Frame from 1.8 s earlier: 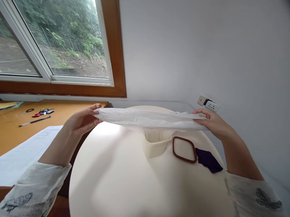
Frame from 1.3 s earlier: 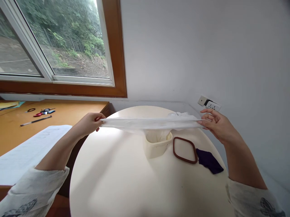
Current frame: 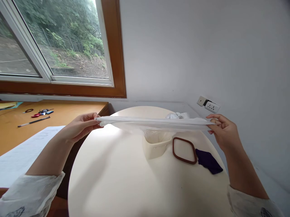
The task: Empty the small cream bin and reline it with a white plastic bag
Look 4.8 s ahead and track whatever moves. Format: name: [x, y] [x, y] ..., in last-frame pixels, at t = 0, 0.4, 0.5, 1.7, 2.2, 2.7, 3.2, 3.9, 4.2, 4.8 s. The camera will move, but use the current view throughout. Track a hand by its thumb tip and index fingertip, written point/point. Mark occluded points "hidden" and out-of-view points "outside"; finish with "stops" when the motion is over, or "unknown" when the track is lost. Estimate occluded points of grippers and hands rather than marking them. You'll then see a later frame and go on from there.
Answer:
empty white plastic bag: [154, 125] [153, 119] [153, 118] [131, 121] [118, 116] [121, 126] [122, 133] [107, 135] [109, 137] [111, 141]
left hand: [100, 121]/[96, 122] [104, 109]/[100, 113] [107, 105]/[105, 107] [126, 96]/[126, 98] [97, 103]/[96, 103] [90, 126]/[88, 128] [104, 131]/[100, 112] [108, 150]/[113, 141] unknown
right hand: [206, 123]/[206, 119] [202, 116]/[204, 114] [198, 111]/[200, 109] [136, 137]/[138, 131] [147, 125]/[145, 124] [157, 117]/[148, 115] [147, 115]/[139, 118] [144, 108]/[139, 104] [148, 113]/[144, 103] [160, 147]/[156, 132]

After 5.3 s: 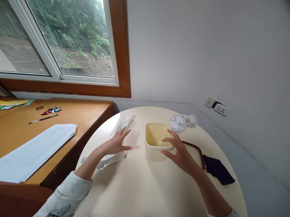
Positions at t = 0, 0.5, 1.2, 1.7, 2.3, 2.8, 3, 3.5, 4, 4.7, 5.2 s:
white plastic bag with crumpled paper: [181, 122] [181, 122] [181, 122] [181, 122] [181, 122] [177, 122] [176, 123] [172, 110] [165, 108] [161, 119] [159, 124]
small cream bin: [159, 143] [160, 141] [160, 140] [158, 140] [158, 139] [157, 138] [157, 139] [164, 152] stops
left hand: [130, 147]/[130, 130] [156, 155]/[146, 133] [155, 154]/[148, 136] [154, 153]/[148, 139] [152, 152]/[144, 136] [152, 153]/[145, 137] [149, 152]/[143, 137] [136, 113]/[137, 115] [162, 97]/[161, 90] [162, 101]/[158, 105] [157, 105]/[154, 109]
right hand: [164, 151]/[163, 141] [162, 155]/[167, 138] [160, 156]/[162, 144] [159, 155]/[162, 143] [185, 128]/[182, 126] [181, 118]/[182, 119] [181, 118]/[181, 119] [178, 104]/[177, 103] [170, 95]/[167, 92] [171, 105]/[167, 106] [170, 107]/[166, 104]

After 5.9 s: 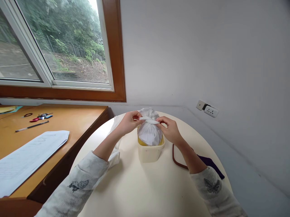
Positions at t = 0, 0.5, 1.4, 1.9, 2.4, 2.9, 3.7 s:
white plastic bag with crumpled paper: [150, 131] [149, 134] [149, 135] [151, 135] [147, 139] [149, 138] [152, 139]
left hand: [146, 121]/[141, 121] [148, 120]/[146, 120] [149, 119]/[145, 121] [147, 118]/[144, 121] [148, 118]/[143, 120] [143, 121]/[143, 120] [139, 129]/[142, 129]
right hand: [157, 123]/[155, 123] [151, 126]/[150, 124] [154, 126]/[154, 128] [159, 125]/[159, 124] [150, 130]/[148, 126] [158, 128]/[155, 129] [167, 115]/[169, 115]

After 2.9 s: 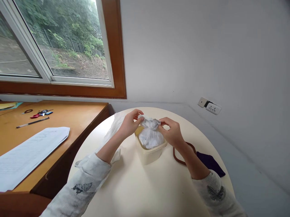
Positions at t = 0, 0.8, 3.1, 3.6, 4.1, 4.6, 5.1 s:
white plastic bag with crumpled paper: [151, 135] [154, 136] [151, 117] [157, 135] [150, 147] stops
left hand: [145, 118]/[144, 116] [140, 125]/[143, 126] unknown
right hand: [160, 125]/[157, 126] [170, 111]/[171, 111] [186, 100]/[186, 101] [201, 127]/[199, 128] [183, 141]/[184, 144] [176, 144]/[176, 121] [170, 138]/[167, 136]

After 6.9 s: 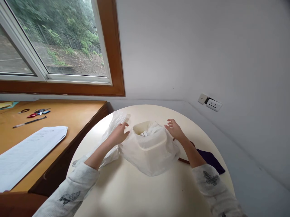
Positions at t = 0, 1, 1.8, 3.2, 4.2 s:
white plastic bag with crumpled paper: [150, 149] [150, 154] [147, 159] stops
left hand: [130, 131]/[129, 128] [136, 124]/[128, 128] [131, 120]/[125, 124] [124, 149]/[117, 155] [125, 142]/[124, 129]
right hand: [166, 125]/[167, 122] [171, 145]/[175, 154] [177, 174]/[182, 182] [173, 129]/[174, 133] [172, 131]/[171, 132]

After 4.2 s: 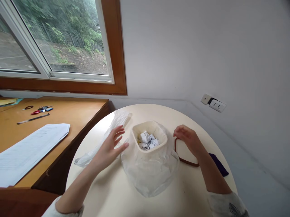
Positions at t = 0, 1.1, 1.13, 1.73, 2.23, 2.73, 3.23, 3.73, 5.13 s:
white plastic bag with crumpled paper: [150, 157] [151, 150] [151, 150] [156, 154] [152, 154] stops
brown square bin rim: [187, 152] [187, 152] [187, 152] [187, 152] [187, 152] [184, 130] [149, 129] [150, 131] [149, 131]
left hand: [128, 142]/[126, 128] [132, 153]/[132, 135] [131, 151]/[132, 135] [155, 148]/[155, 144] [142, 146]/[143, 134] [140, 150]/[138, 133] [131, 135]/[132, 124] [137, 138]/[141, 130] [140, 141]/[141, 137]
right hand: [175, 132]/[174, 132] [171, 146]/[165, 140] [172, 143]/[167, 137] [155, 120]/[150, 117] [185, 156]/[185, 154] [186, 137]/[183, 137] [149, 142]/[147, 143] [150, 145]/[146, 144] [160, 135]/[157, 124]

